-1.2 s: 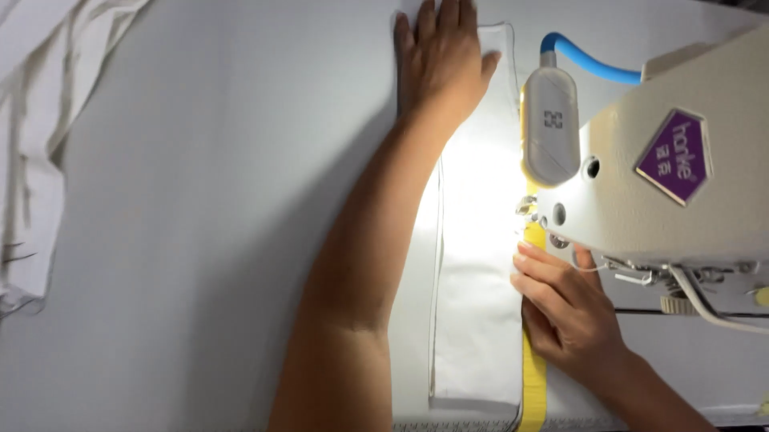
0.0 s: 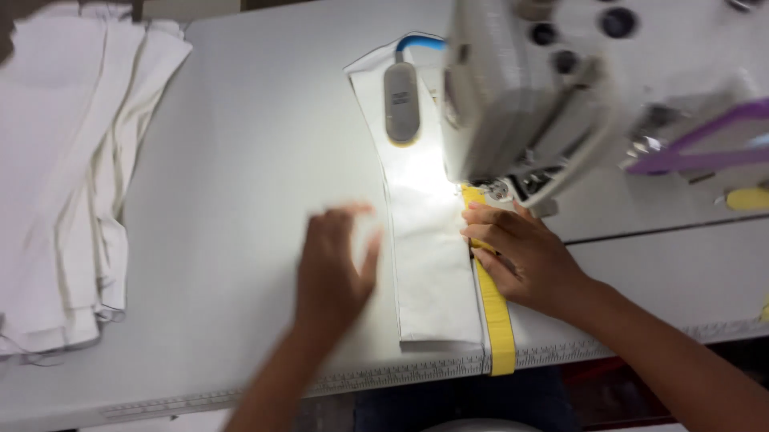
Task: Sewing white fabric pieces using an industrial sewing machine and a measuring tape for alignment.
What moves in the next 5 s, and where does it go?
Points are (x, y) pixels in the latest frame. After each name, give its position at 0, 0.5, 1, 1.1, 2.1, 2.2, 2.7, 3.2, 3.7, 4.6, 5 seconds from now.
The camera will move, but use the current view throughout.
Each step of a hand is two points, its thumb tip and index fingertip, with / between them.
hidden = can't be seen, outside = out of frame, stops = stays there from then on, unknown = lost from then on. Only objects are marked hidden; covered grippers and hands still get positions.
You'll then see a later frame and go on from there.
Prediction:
long white fabric piece: (423, 198) (451, 211) (449, 210) (447, 213) (440, 217) (440, 218) (450, 219) (457, 220) (462, 225) (439, 224) (435, 223)
left hand: (376, 231)/(369, 211) (451, 323)/(454, 304) (439, 310)/(439, 293) (429, 309)/(429, 292) (463, 274)/(452, 273) (468, 273)/(457, 272) (459, 269)/(458, 273) (472, 275)/(460, 281) (493, 306)/(487, 303) (389, 230)/(396, 226) (385, 221)/(395, 215)
right hand: (480, 249)/(466, 239) (538, 324)/(515, 311) (456, 287)/(440, 291) (458, 289)/(451, 277) (463, 255)/(463, 258) (465, 255)/(465, 257) (477, 257)/(478, 256) (480, 259)/(484, 263) (489, 284)/(482, 282) (492, 312)/(482, 306) (492, 308)/(480, 305)

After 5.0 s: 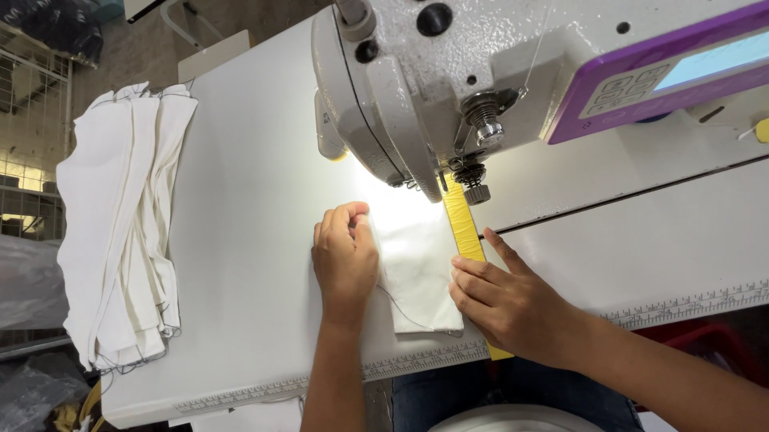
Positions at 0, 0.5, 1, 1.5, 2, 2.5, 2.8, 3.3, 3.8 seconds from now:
long white fabric piece: (402, 220) (409, 221) (420, 224) (421, 226) (429, 231) (441, 232) (439, 231) (443, 228) (428, 220)
left hand: (357, 226)/(370, 217) (388, 202)/(364, 226) (387, 221)/(377, 244) (385, 216)/(378, 238) (403, 213)/(408, 225) (393, 216)/(423, 201) (411, 215)/(420, 210) (444, 228)/(436, 204) (448, 232)/(409, 217)
right hand: (466, 296)/(454, 294) (466, 298)/(454, 294) (471, 295)/(459, 298) (473, 304)/(462, 307) (474, 298)/(467, 305) (470, 295)/(465, 301) (471, 296)/(462, 303) (480, 309)/(464, 309) (486, 304)/(470, 309)

